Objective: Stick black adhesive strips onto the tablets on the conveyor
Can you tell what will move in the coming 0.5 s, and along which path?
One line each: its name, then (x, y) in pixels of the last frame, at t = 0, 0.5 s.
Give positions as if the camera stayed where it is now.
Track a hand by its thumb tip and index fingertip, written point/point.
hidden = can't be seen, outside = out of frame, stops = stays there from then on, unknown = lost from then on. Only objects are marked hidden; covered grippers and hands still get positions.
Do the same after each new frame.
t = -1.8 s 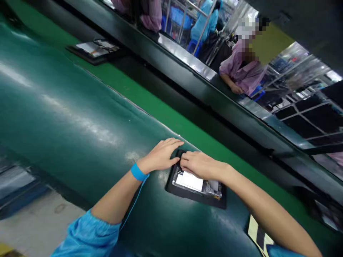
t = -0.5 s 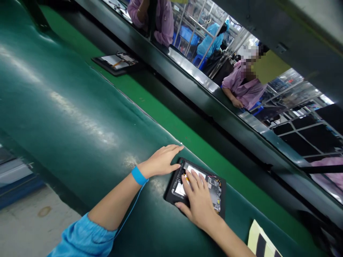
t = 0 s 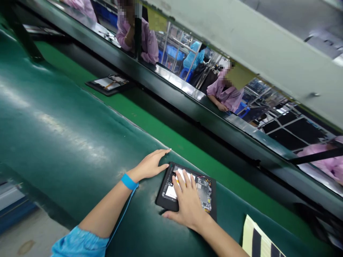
opened tablet on black foam tray: (188, 192) (211, 170)
right hand: (163, 217)/(171, 178) (196, 175)/(198, 160)

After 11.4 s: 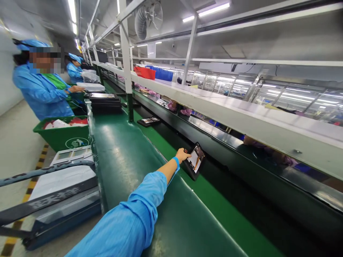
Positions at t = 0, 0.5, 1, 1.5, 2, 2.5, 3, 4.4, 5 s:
opened tablet on black foam tray: (195, 160) (211, 208) outside outside stops
black adhesive strip: hidden (197, 177) (205, 185) (192, 210) (195, 232) (192, 228) (193, 224) (192, 229) (194, 225)
left hand: (190, 150)/(188, 150) (202, 184)/(201, 184) (209, 197)/(208, 190) (193, 218)/(196, 214) (195, 236)/(199, 232) (193, 232)/(198, 234) (189, 233)/(200, 245) (192, 232)/(199, 236) (194, 231)/(199, 227)

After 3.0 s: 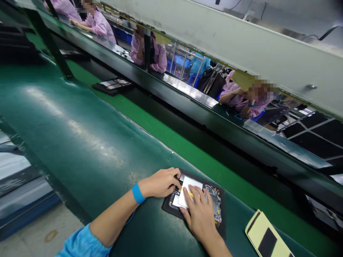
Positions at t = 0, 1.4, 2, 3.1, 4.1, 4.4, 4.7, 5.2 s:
left hand: (171, 187)/(182, 192) (175, 185)/(181, 186) (177, 184)/(180, 179) (181, 187)/(180, 179) (179, 179)/(181, 177) (177, 180)/(179, 180) (178, 183)/(178, 182) (179, 185)/(179, 181)
right hand: (183, 205)/(183, 189) (181, 206)/(181, 189) (183, 207)/(181, 190) (184, 206)/(185, 187) (183, 186)/(187, 170) (188, 191)/(186, 184) (184, 196)/(183, 191) (183, 201)/(182, 191)

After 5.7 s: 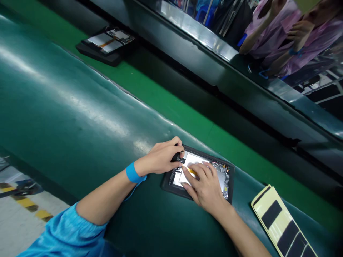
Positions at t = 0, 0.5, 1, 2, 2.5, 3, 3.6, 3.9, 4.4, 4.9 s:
left hand: (179, 162)/(180, 159) (180, 162)/(179, 159) (181, 163)/(180, 158) (182, 158)/(182, 168) (178, 154)/(184, 158) (174, 155)/(180, 157) (177, 165)/(178, 157) (176, 164)/(178, 158) (176, 160)/(178, 155) (177, 159)/(178, 153)
right hand: (185, 182)/(183, 170) (186, 182)/(183, 170) (186, 183)/(183, 169) (186, 157)/(185, 159) (188, 166)/(187, 169) (185, 165)/(183, 168) (184, 167)/(183, 168) (185, 167)/(183, 167) (186, 176)/(185, 164) (173, 185)/(178, 166)

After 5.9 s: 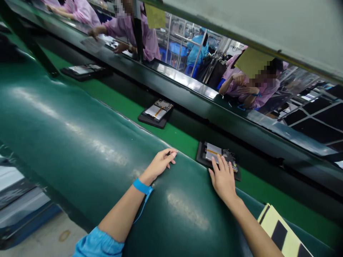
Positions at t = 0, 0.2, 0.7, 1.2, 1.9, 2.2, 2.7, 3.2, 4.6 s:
opened tablet on black foam tray: (218, 158) (233, 160) stops
opened tablet on black foam tray: (156, 112) (156, 112) (156, 112) (168, 111) (165, 109) (165, 113) (208, 173) (230, 227) (220, 205)
left hand: (177, 153)/(178, 154) (165, 143)/(171, 144) (159, 125)/(160, 125) (152, 115)/(152, 116) (155, 111)/(154, 112) (149, 113)/(149, 114) (166, 154)/(163, 142) (185, 203)/(184, 185) (190, 190)/(193, 189)
right hand: (208, 171)/(208, 161) (202, 174)/(202, 164) stops

